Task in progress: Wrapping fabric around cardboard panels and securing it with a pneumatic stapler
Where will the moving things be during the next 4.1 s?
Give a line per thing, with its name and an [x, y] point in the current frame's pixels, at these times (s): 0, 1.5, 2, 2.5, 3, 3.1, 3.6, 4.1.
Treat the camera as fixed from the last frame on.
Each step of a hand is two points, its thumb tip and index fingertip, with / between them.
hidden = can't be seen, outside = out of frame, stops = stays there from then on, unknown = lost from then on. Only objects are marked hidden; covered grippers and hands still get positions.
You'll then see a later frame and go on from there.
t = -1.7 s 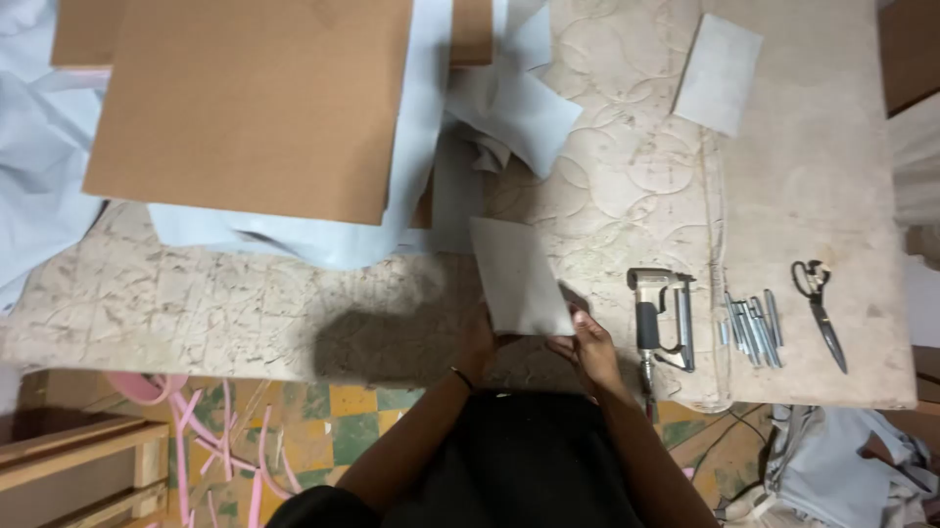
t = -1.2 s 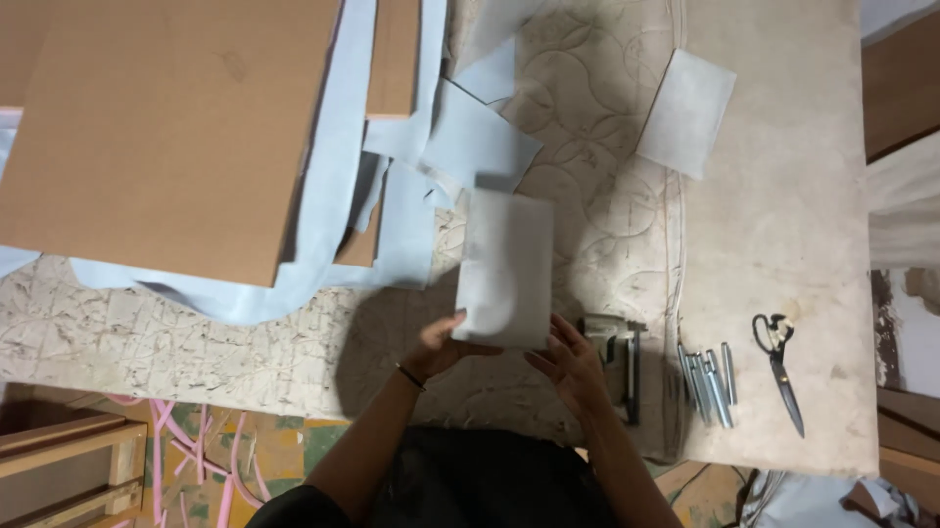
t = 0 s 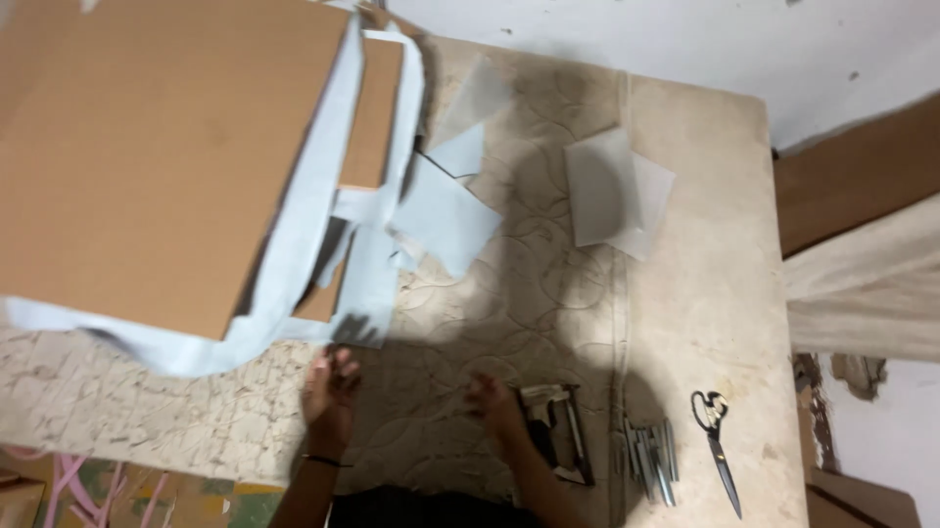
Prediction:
large cardboard panel with pale blue fabric: [162, 161] [91, 188] [223, 239] [323, 301] [405, 452] [393, 475] [380, 473] [436, 407]
left hand: [323, 365]/[328, 349] [97, 339]/[106, 365] [16, 336]/[32, 323] [149, 502]/[185, 442] outside outside outside/[193, 490] [268, 437]/[275, 434]
right hand: [476, 389]/[473, 372] [110, 380]/[121, 366] [332, 411]/[337, 388] [445, 411]/[459, 392] [580, 475]/[582, 455] [554, 450]/[545, 447] [519, 397]/[510, 412] [556, 464]/[562, 473]

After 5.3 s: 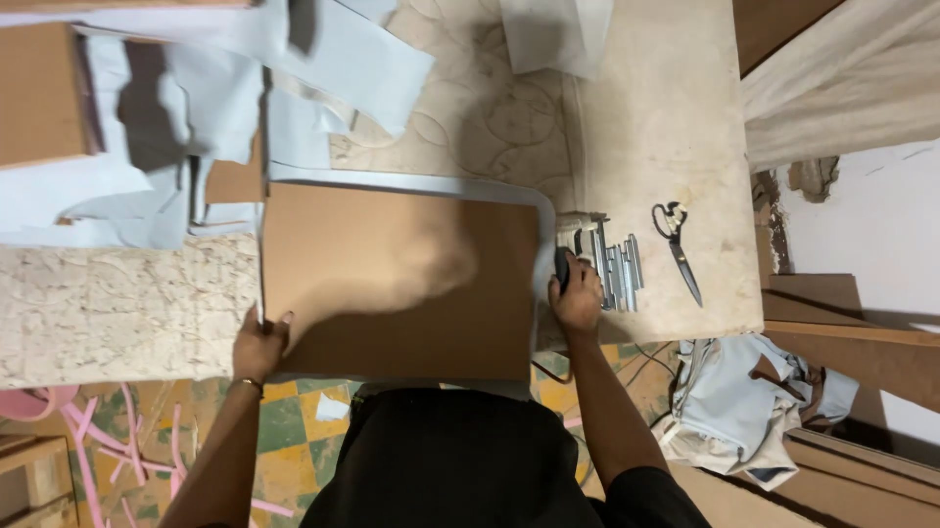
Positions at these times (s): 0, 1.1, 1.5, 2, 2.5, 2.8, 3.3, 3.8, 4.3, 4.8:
large cardboard panel with pale blue fabric: [399, 283] [457, 253] [459, 258] [441, 248] [432, 245] [430, 249] [447, 252] [451, 265] [438, 254] [436, 245]
pneumatic stapler: [579, 257] [618, 244] stops
left hand: [292, 315]/[263, 301] [308, 253]/[304, 261] [315, 260]/[310, 252] [293, 282]/[286, 293] [534, 338]/[555, 314] [418, 280]/[386, 252] [324, 298]/[310, 276] [323, 298]/[302, 274] [549, 349]/[563, 347] [566, 327]/[561, 323]
right hand: [554, 279]/[568, 253] [560, 276]/[573, 270] [570, 308]/[590, 311] [560, 284]/[577, 286] [559, 331]/[564, 345] [561, 327]/[566, 329] [539, 288]/[566, 282] [561, 309]/[569, 325] [550, 358]/[547, 389] [579, 290]/[572, 293]

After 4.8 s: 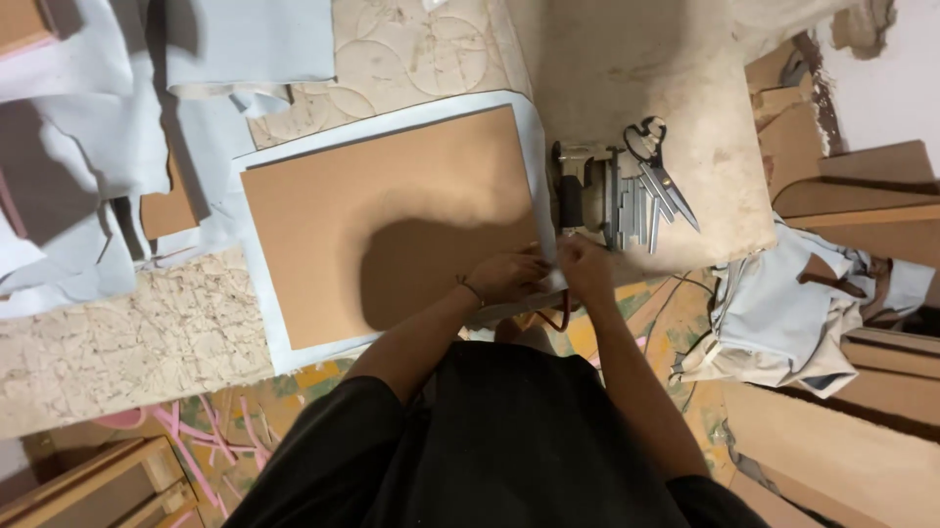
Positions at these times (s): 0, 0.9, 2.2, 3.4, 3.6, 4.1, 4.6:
large cardboard panel with pale blue fabric: [394, 223] [404, 211] [376, 153] [410, 161] [426, 157] [417, 140] [413, 166]
pneumatic stapler: [585, 191] [564, 291] [556, 234] [576, 267] [502, 334] [469, 331] [507, 267]
left hand: [546, 289]/[543, 285] [564, 254]/[555, 251] [384, 320]/[391, 299] [425, 316]/[426, 320] [442, 311]/[438, 306] [440, 307]/[430, 301] [299, 202]/[304, 202]
right hand: [560, 245]/[556, 247] [553, 286]/[567, 305] [418, 303]/[422, 310] [571, 302]/[586, 250] [503, 346]/[511, 356] [458, 340]/[482, 342] [447, 301]/[469, 289]

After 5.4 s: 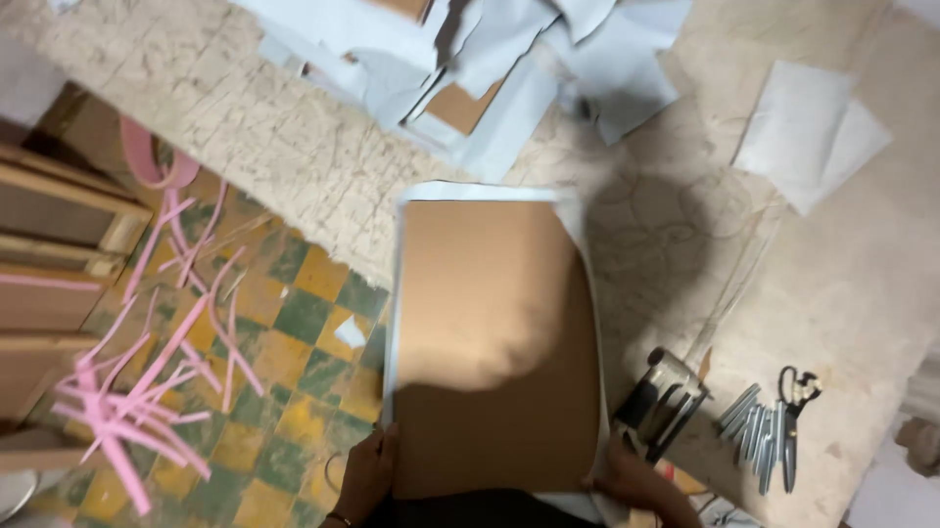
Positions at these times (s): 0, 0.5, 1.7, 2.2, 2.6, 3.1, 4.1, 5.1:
large cardboard panel with pale blue fabric: [493, 349] [509, 304] [541, 300] [525, 294] [544, 288] [529, 291] [537, 299] [555, 302]
pneumatic stapler: [661, 402] [661, 402] [661, 402] [675, 425] [705, 433] [705, 438] [706, 440] [708, 420]
left hand: [392, 425]/[393, 452] [529, 432]/[522, 451] [619, 455]/[625, 432] [630, 406]/[635, 399] [636, 406]/[651, 392] [628, 415]/[651, 402] [646, 430]/[638, 414] [544, 331]/[547, 317]
right hand: [601, 470]/[591, 455] [578, 389]/[593, 402] [596, 442]/[583, 459] [641, 418]/[687, 418] [658, 440]/[704, 427] [624, 416]/[616, 416] [668, 446]/[723, 440] [685, 427]/[695, 441]

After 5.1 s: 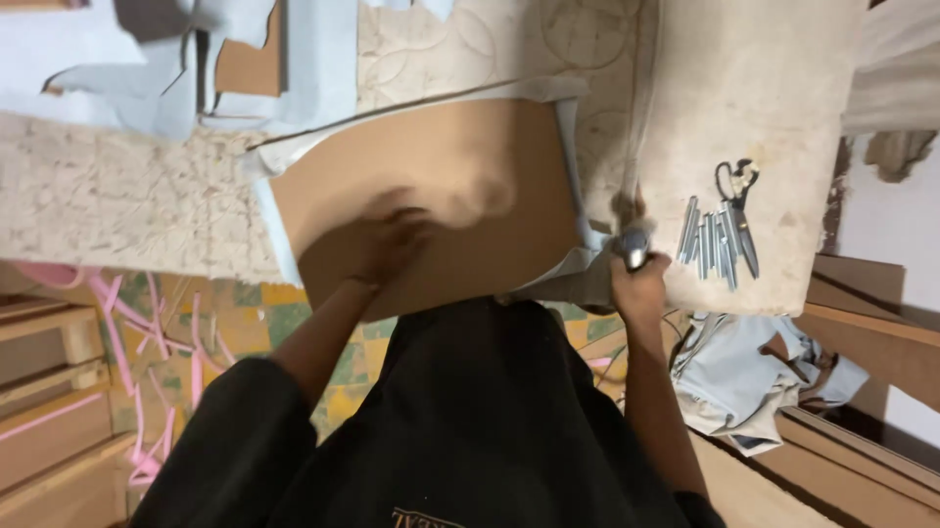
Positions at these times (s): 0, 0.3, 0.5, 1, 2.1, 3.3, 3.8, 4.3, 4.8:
large cardboard panel with pale blue fabric: [433, 202] [409, 205] [420, 140] [473, 132] [504, 139] [476, 112] [397, 103] outside [274, 7]
pneumatic stapler: [633, 242] [623, 262] [623, 262] [623, 262] [635, 265] [644, 236] [580, 221] stops
left hand: [438, 237]/[433, 222] [361, 303]/[300, 285] [433, 300]/[387, 265] [502, 308]/[506, 288] [506, 299]/[508, 292] [397, 221]/[401, 217] [487, 5]/[451, 25] outside outside
right hand: [618, 259]/[639, 265] [509, 265]/[569, 242] [521, 220]/[553, 196] [511, 289]/[512, 297] [620, 275]/[644, 253] [598, 224]/[633, 195] [460, 75]/outside outside outside

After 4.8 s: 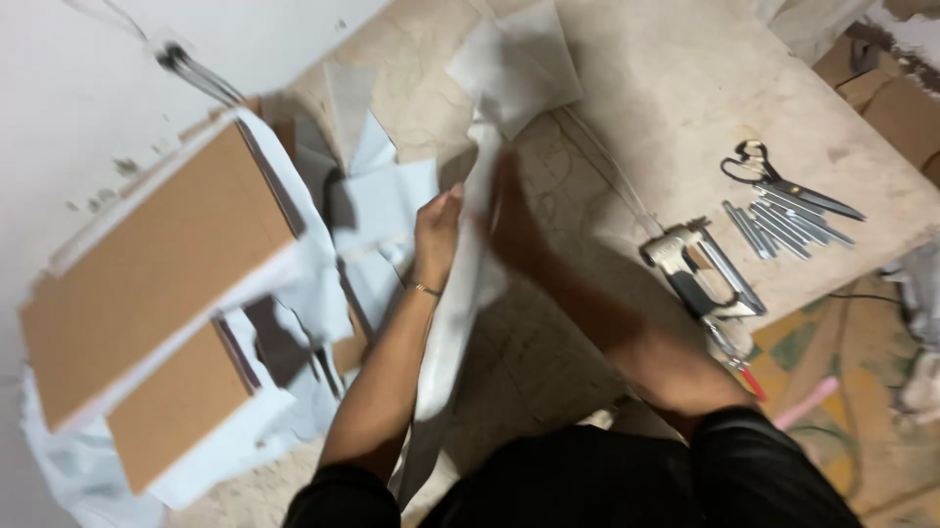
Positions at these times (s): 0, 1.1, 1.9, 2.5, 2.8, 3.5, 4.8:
large cardboard panel with pale blue fabric: [455, 293] [522, 322] [514, 319] [535, 258] [469, 286] [444, 255] [533, 304]
pneumatic stapler: [701, 274] [730, 289] [672, 358] [757, 242] [757, 242] [757, 242] [732, 247]
left hand: [457, 195]/[470, 208] [655, 283]/[633, 296] [640, 283]/[623, 291] [533, 294]/[505, 294] [447, 271]/[459, 273] [389, 256]/[402, 252] [610, 327]/[613, 333]
right hand: [475, 222]/[494, 180] [708, 280]/[729, 276] [666, 342]/[688, 353] [595, 223]/[623, 156] [492, 349]/[488, 266] [383, 496]/[364, 424] [750, 224]/[744, 223]

